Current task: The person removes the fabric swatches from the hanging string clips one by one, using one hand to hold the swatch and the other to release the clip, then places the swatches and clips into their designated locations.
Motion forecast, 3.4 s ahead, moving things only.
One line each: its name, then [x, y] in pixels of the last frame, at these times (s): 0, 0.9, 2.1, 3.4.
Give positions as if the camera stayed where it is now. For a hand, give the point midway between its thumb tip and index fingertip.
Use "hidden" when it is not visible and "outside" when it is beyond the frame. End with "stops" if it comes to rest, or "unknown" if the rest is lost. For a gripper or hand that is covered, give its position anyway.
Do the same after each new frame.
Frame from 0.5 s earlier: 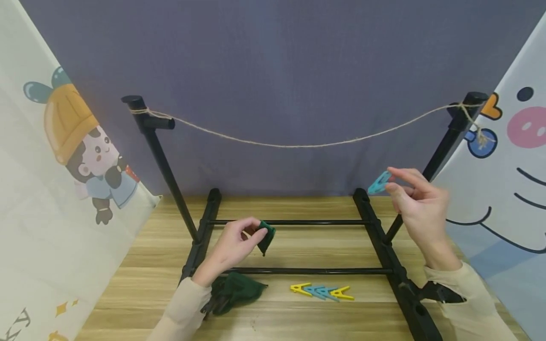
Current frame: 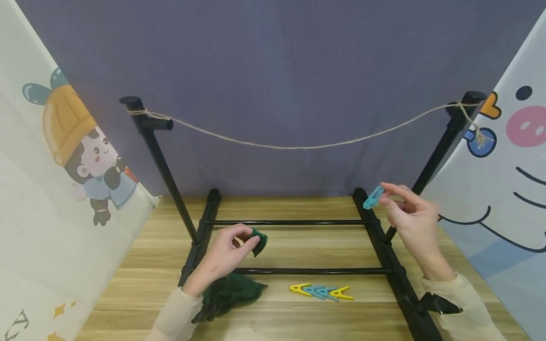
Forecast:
dark green fabric swatch: [258, 242] [248, 259] [239, 284] [238, 286]
blue clothespin: [373, 198] [371, 222] [364, 252] [353, 287]
left hand: [260, 242] [251, 262] [241, 292] [241, 298]
right hand: [385, 193] [384, 219] [374, 249] [362, 287]

